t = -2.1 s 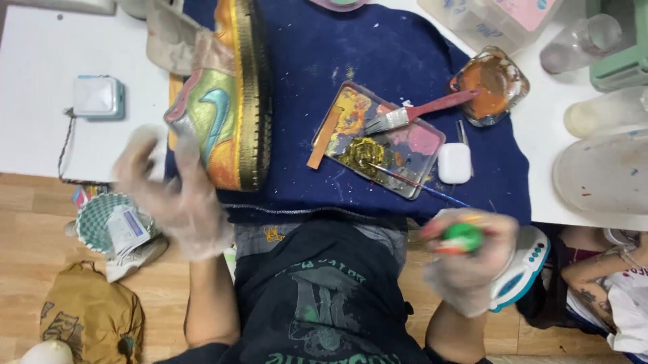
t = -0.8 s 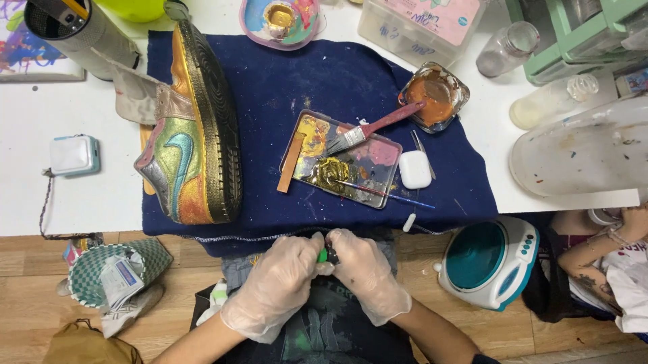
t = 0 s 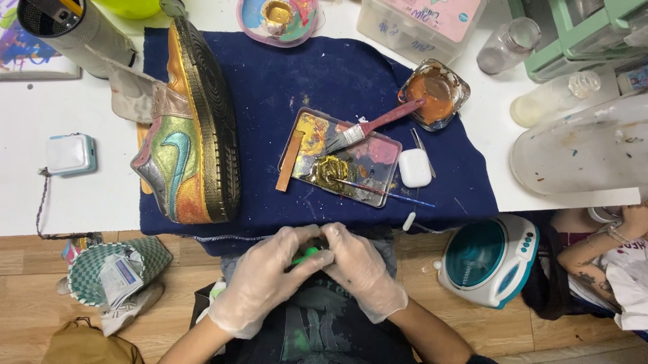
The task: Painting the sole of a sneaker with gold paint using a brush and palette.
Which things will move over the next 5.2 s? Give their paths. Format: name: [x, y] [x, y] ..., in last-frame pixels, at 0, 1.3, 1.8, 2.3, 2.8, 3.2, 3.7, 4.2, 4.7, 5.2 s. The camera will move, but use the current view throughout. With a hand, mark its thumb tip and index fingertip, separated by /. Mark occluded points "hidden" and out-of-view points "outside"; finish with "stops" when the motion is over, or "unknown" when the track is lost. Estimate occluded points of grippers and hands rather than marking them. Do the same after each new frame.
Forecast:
small black paint bottle: [322, 246] [326, 247] [324, 245] [399, 202] [381, 176] [368, 163] [361, 161] stops
green nozzle cap: [308, 254] [312, 250] [307, 246] [288, 217] [288, 200] stops
left hand: [325, 260]/[318, 233] [322, 265]/[329, 227] [316, 259]/[314, 233] [310, 223]/[298, 201] [308, 203]/[295, 183] stops
right hand: [318, 253]/[325, 240] [322, 245]/[321, 234] [326, 248]/[320, 227] [378, 189]/[389, 181] [374, 158]/[375, 160] [363, 150]/[362, 150] [353, 151]/[349, 146] stops

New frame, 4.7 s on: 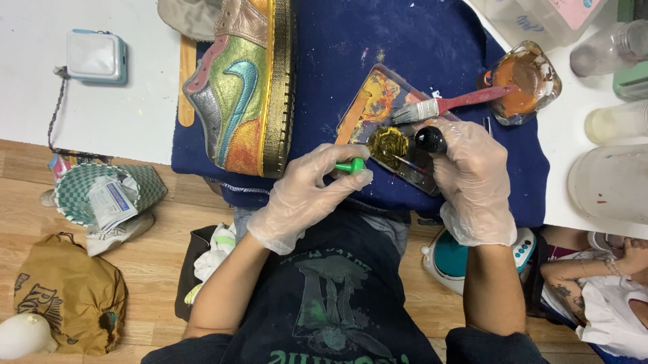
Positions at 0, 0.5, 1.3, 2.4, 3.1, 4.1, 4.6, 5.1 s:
small black paint bottle: [430, 141] [428, 141] [425, 143] [430, 143] [443, 142] [417, 146] [429, 147] [481, 163]
green nozzle cap: [352, 166] [352, 166] [353, 165] [352, 165] [351, 160] [403, 129] [414, 121] [473, 143]
left hand: [370, 173]/[368, 149] [369, 175]/[367, 151] [368, 173]/[367, 150] [367, 173]/[368, 150] [361, 175]/[361, 143] [410, 146]/[409, 117] [431, 130]/[405, 127] [478, 116]/[442, 136]
right hand: [427, 133]/[424, 123] [425, 132]/[423, 125] [422, 130]/[423, 125] [418, 131]/[421, 127] [412, 143]/[425, 125] [398, 155]/[410, 115] [398, 166]/[421, 119] [435, 198]/[461, 116]

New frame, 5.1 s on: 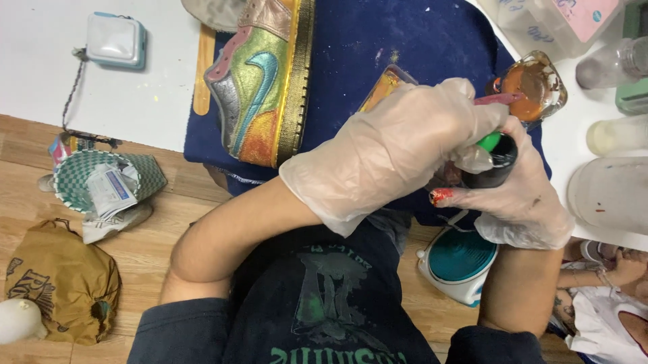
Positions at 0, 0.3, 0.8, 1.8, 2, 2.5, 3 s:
small black paint bottle: [490, 165] [530, 182] [489, 171] [465, 144] [468, 154] [482, 214] [463, 153]
green nozzle cap: [489, 142] [481, 134] [467, 133] [442, 129] [450, 141] [455, 209] [432, 142]
left hand: [497, 115]/[458, 134] [463, 132]/[519, 106] [497, 149]/[535, 113] [422, 115]/[418, 137] [471, 101]/[448, 131] [465, 219]/[439, 205] [378, 163]/[397, 164]
right hand: [443, 197]/[472, 118] [441, 184]/[474, 117] [453, 191]/[488, 144] [440, 152]/[468, 117] [436, 172]/[451, 141] [453, 247]/[436, 225] [500, 134]/[490, 129]

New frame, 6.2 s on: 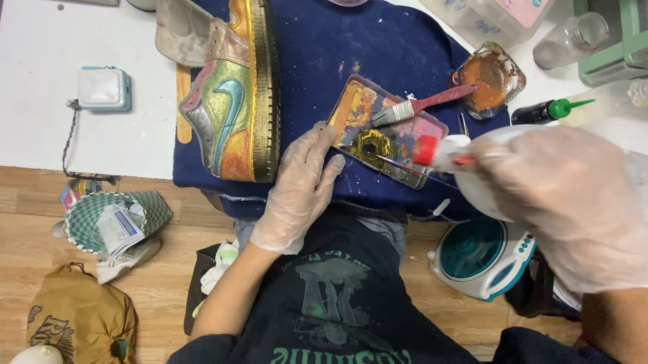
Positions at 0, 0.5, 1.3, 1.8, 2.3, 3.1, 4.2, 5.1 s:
large translucent bottle with red cap: [537, 174] [536, 157] [596, 170] [630, 177] [584, 175] stops
thin blue paintbrush: [410, 170] [410, 170] [410, 170] [410, 170] [410, 170] [432, 161] [426, 152] [427, 151]
left hand: [338, 158]/[332, 130] [337, 157]/[330, 129] [341, 157]/[333, 128] [342, 156]/[335, 129] [336, 155]/[333, 128] [336, 154]/[333, 129] [341, 153]/[335, 124] [337, 143]/[335, 119]
right hand: [466, 159]/[493, 160] [435, 131]/[465, 143] unknown

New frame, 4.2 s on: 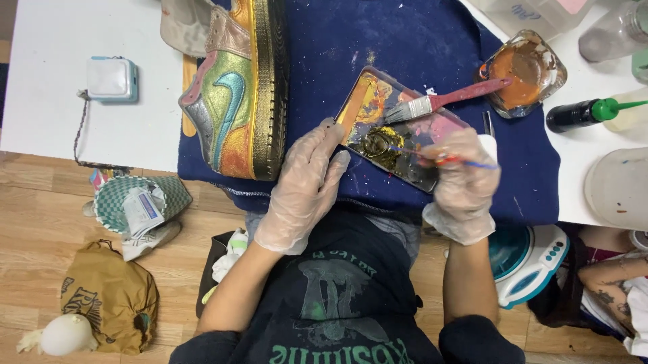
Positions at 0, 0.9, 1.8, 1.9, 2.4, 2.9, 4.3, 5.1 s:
thin blue paintbrush: [441, 159] [442, 157] [464, 171] [460, 174] [455, 177] [454, 174] [442, 181] [442, 181]
left hand: [348, 155]/[342, 125] [345, 145]/[342, 120] [335, 118]/[340, 90] [337, 119]/[346, 92] [345, 120]/[349, 81] [348, 122]/[350, 89] [348, 133]/[333, 110] [349, 145]/[353, 115]
right hand: [454, 151]/[444, 157] [448, 151]/[437, 157] [468, 175]/[454, 170] [456, 169]/[445, 170] [482, 184]/[488, 190] [477, 175]/[502, 190] [507, 202]/[504, 166] [563, 191]/[559, 175]

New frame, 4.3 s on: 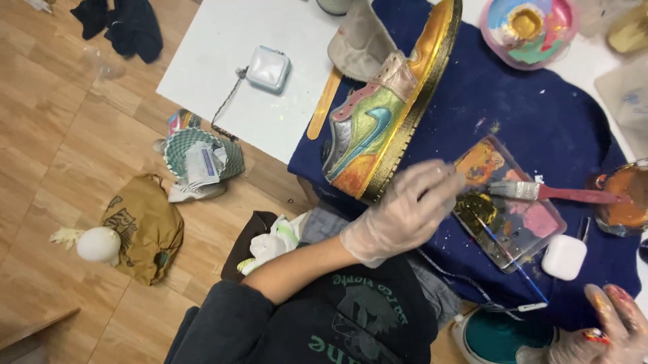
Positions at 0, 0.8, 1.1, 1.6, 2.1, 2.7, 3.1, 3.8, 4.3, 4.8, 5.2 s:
multicolored metallic sneaker: [390, 106] [390, 106] [390, 106] [390, 106] [390, 106] [390, 106] [390, 106] [396, 103] [454, 120] [448, 109] [393, 102]
left hand: [456, 196]/[461, 178] [457, 209]/[477, 188] [469, 195]/[484, 162] [463, 183]/[476, 158] [459, 186]/[479, 162] [462, 187]/[482, 163] [464, 187]/[482, 165] [363, 129]/[340, 95] [445, 158]/[424, 128] [371, 135]/[393, 118] [371, 129]/[351, 90]
right hand: [590, 322]/[590, 282] outside outside [647, 325]/outside [635, 318]/outside [633, 316]/[644, 310] [639, 316]/[646, 310] unknown

